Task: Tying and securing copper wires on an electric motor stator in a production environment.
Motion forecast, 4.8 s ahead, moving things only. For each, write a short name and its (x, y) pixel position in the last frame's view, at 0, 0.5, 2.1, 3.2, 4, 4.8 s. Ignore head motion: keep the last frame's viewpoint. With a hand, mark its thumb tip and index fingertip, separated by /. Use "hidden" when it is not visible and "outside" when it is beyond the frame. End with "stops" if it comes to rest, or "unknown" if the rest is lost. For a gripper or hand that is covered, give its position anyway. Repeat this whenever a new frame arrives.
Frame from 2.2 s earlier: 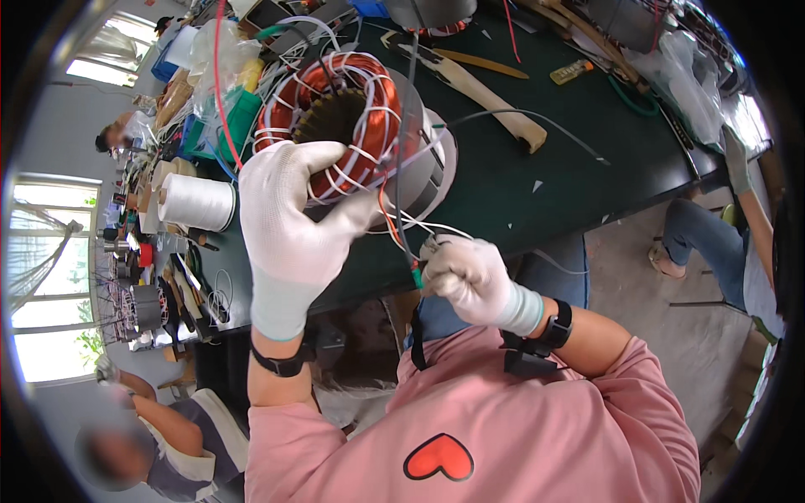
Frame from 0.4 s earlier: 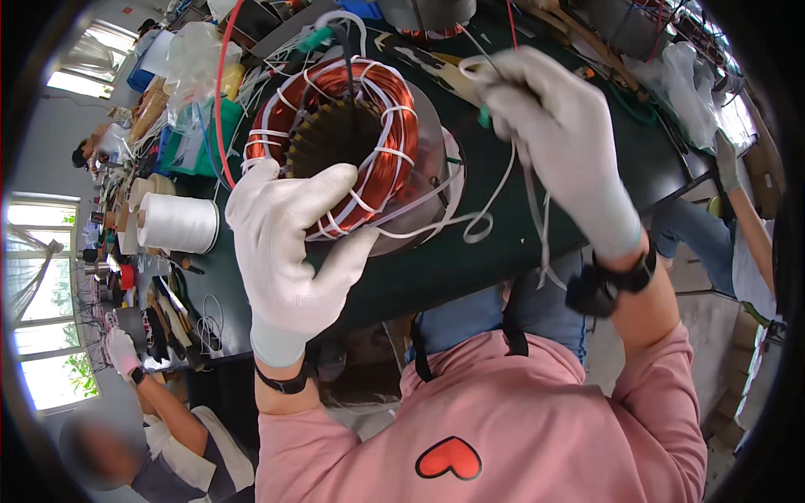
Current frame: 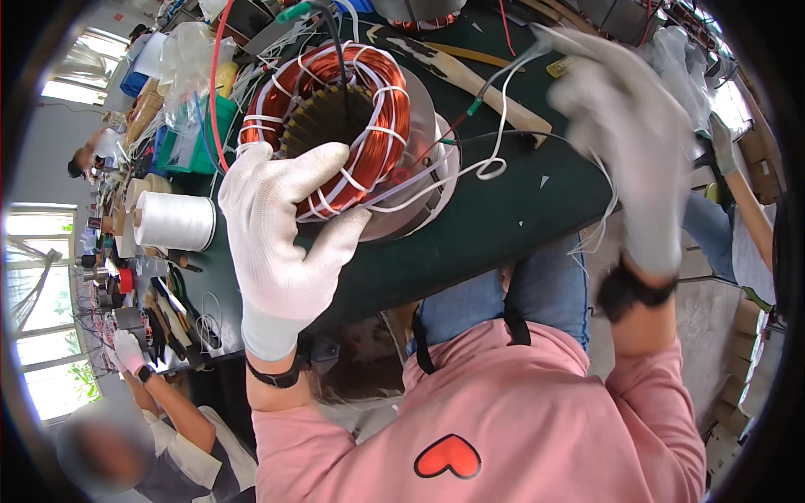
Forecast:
white lacing cord: (493, 163) (397, 276) (459, 230) (487, 260) (471, 263) (485, 315)
left hand: (354, 216)/(333, 159) (331, 122)/(346, 112) (318, 172)/(332, 151) (369, 218)/(351, 131) (397, 225)/(372, 220) (347, 254)/(343, 246)
right hand: (581, 74)/(559, 52) (438, 277)/(398, 302) (615, 254)/(598, 237) (673, 249)/(662, 230) (458, 212)/(432, 165) (418, 240)/(412, 232)

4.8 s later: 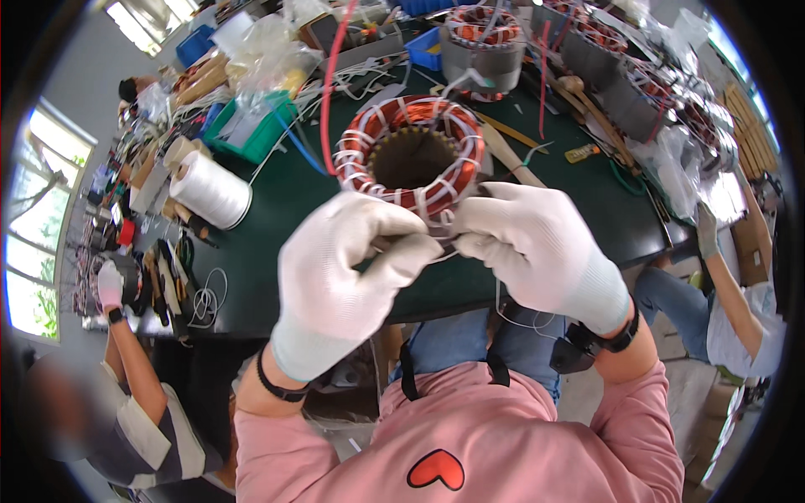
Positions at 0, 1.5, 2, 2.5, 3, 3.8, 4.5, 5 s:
white lacing cord: (503, 308) (521, 300) (523, 308) (556, 275) (533, 278) (532, 269) (607, 305) (598, 298)
black insulating sleeve: hidden (453, 222) (459, 228) (449, 189) stops
black insulating sleeve: hidden hidden hidden hidden hidden (439, 130) (412, 133) (394, 136)
left hand: (414, 244)/(415, 236) (427, 231)/(425, 211) (430, 231)/(430, 230) (291, 145)/(290, 139) (289, 128)/(283, 124) (432, 146)/(451, 117) (413, 129)/(410, 135) (391, 149)/(387, 122)
right hand: (466, 247)/(463, 240) (481, 228)/(480, 216) (477, 240)/(472, 221) (601, 190)/(604, 154) (546, 186)/(540, 168) (477, 143)/(464, 142) (424, 183)/(431, 170) (456, 178)/(464, 169)

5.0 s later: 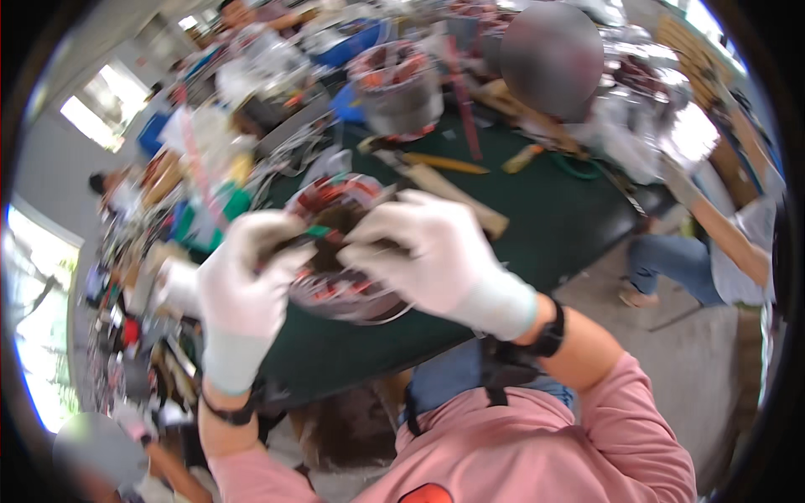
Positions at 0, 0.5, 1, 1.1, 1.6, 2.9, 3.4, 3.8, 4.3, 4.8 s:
white lacing cord: (559, 305) (534, 306) (500, 305) (502, 297) (498, 293) (455, 322) (490, 278) (449, 259) (456, 271) (450, 326)
black insulating sleeve: (287, 244) (322, 269) (318, 256) stops
black insulating sleeve: hidden hidden hidden hidden hidden hidden (295, 303) (263, 263) (220, 201) (285, 196)
left hand: (298, 247)/(287, 225) (310, 267)/(306, 252) (197, 261)/(199, 245) (214, 262)/(216, 253) (252, 235)/(252, 231) (262, 326)/(259, 310) (304, 299)/(309, 287) (257, 235)/(245, 211) (224, 206)/(210, 178) (268, 197)/(276, 181)
right hand: (356, 258)/(363, 246) (357, 276)/(358, 262) (467, 189)/(459, 176) (468, 173)/(457, 167) (468, 172)/(462, 177) (336, 183)/(330, 160) (408, 118)/(395, 121) (315, 160)/(299, 144) (319, 181)/(314, 174) (330, 197)/(326, 189)

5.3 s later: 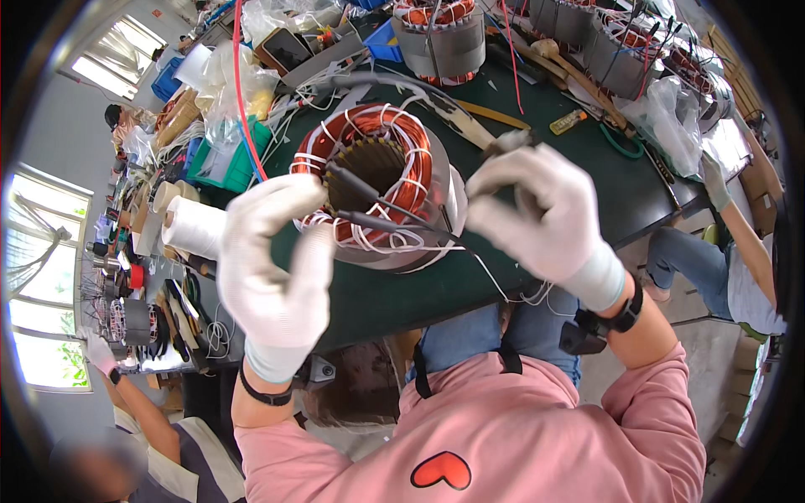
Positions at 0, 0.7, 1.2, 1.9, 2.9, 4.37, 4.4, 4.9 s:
white lacing cord: (503, 292) (514, 296) (510, 287) (529, 280) (527, 278) (523, 281) (523, 282) (525, 272)
black insulating sleeve: (365, 220) (415, 247) (425, 238) (408, 228) (396, 236) (393, 239) (393, 240) (407, 235)
black insulating sleeve: (352, 182) (352, 182) (352, 182) (352, 182) (349, 206) (384, 240) (384, 242) (388, 229)
black insulating sleeve: (352, 79) (352, 79) (352, 79) (352, 79) (439, 197) (379, 226) (378, 227) (370, 213)
left hand: (310, 221)/(297, 184) (401, 277)/(368, 231) (398, 250)/(361, 218) (386, 249)/(374, 233) (330, 215)/(316, 183) (375, 257)/(357, 244) (380, 259)/(360, 245) (391, 243)/(361, 231)
right hand: (475, 207)/(481, 178) (450, 217)/(436, 196) (429, 219)/(438, 192) (473, 128)/(456, 84) (478, 158)/(467, 147) (430, 220)/(411, 191) (430, 222)/(410, 195) (442, 206)/(391, 178)

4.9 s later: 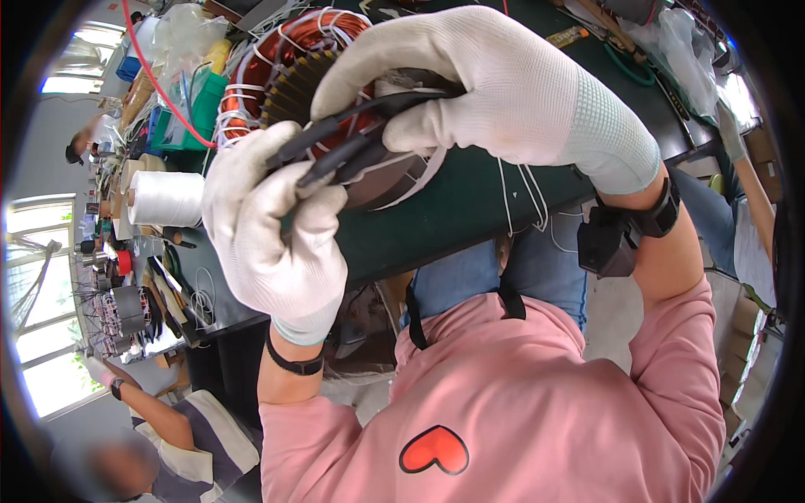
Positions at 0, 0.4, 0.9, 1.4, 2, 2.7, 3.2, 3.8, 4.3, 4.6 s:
stator with copper windings: (321, 101) (326, 104) (323, 102) (316, 105) (321, 99) (319, 108) (306, 122) (312, 109) stops
white lacing cord: (528, 207) (532, 212) (526, 213) (506, 205) (357, 168) (497, 201) (302, 197) (348, 244) (345, 239) (517, 168)
black insulating sleeve: (356, 163) (351, 163) (366, 185) (342, 173) (347, 158) (349, 168) (344, 167) (346, 170) (347, 158) (347, 156)
black insulating sleeve: (333, 160) (331, 159) (353, 184) (324, 177) (332, 157) (339, 166) (344, 159) (345, 163) (343, 152) (342, 149)
black insulating sleeve: (302, 142) (311, 150) (347, 176) (330, 161) (328, 146) (331, 159) (324, 158) (332, 160) (333, 149) (335, 145)
left hand: (340, 177)/(302, 168) (318, 183)/(251, 164) (360, 210)/(315, 184) (331, 214)/(285, 178) (305, 176)/(291, 152) (300, 176)/(293, 153) (267, 206)/(268, 194) (329, 191)/(299, 165) (320, 171)/(307, 170) (334, 178)/(305, 173)
right hand: (400, 119)/(323, 91) (408, 144)/(342, 116) (389, 154)/(342, 145) (403, 142)/(292, 107) (391, 138)/(315, 118) (385, 179)/(344, 123) (380, 163)/(334, 120) (380, 156)/(331, 127) (417, 149)/(367, 99) (644, 241)/(647, 219)

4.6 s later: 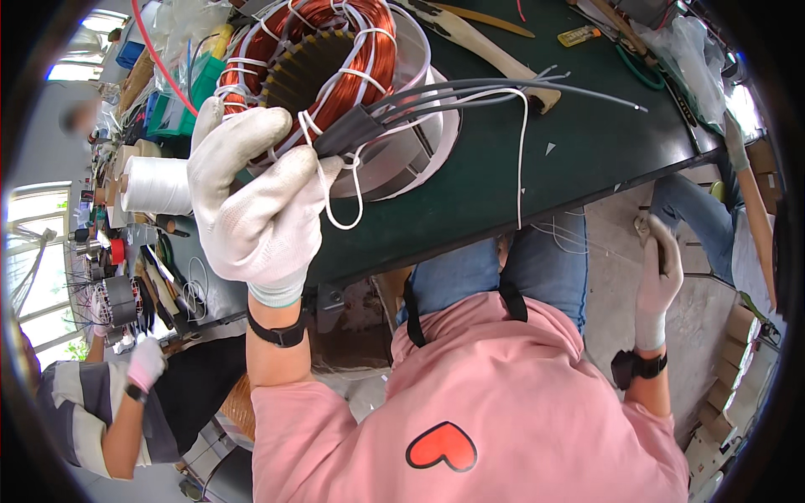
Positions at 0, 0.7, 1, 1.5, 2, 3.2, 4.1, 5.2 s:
stator with copper windings: (324, 91) (348, 90) (341, 89) (328, 86) (321, 86) (388, 98) (368, 135) (353, 88)
white lacing cord: (522, 163) (505, 60) (459, 178) (381, 204) (338, 184) (360, 160) (371, 152) (361, 231)
black insulating sleeve: (355, 138) (340, 144) (328, 147) (353, 138) (356, 143) hidden hidden hidden
black insulating sleeve: (347, 133) (332, 137) (320, 142) (346, 132) (349, 139) hidden hidden hidden
black insulating sleeve: (341, 127) (324, 130) (313, 135) (339, 128) (343, 134) hidden hidden hidden
left hand: (338, 163)/(308, 155) (324, 157)/(302, 157) (325, 165)/(293, 161) (344, 163)/(309, 151) (332, 155)/(314, 155) (352, 118)/(407, 94) (373, 168)/(425, 139) (332, 177)/(382, 130)
right hand: (648, 244)/(651, 223) (561, 47)/(550, 44) (583, 211)/(576, 203) (457, 233)/(432, 248) (452, 188)/(435, 259) (417, 216)/(402, 248) (448, 193)/(433, 231) (452, 247)/(412, 306)

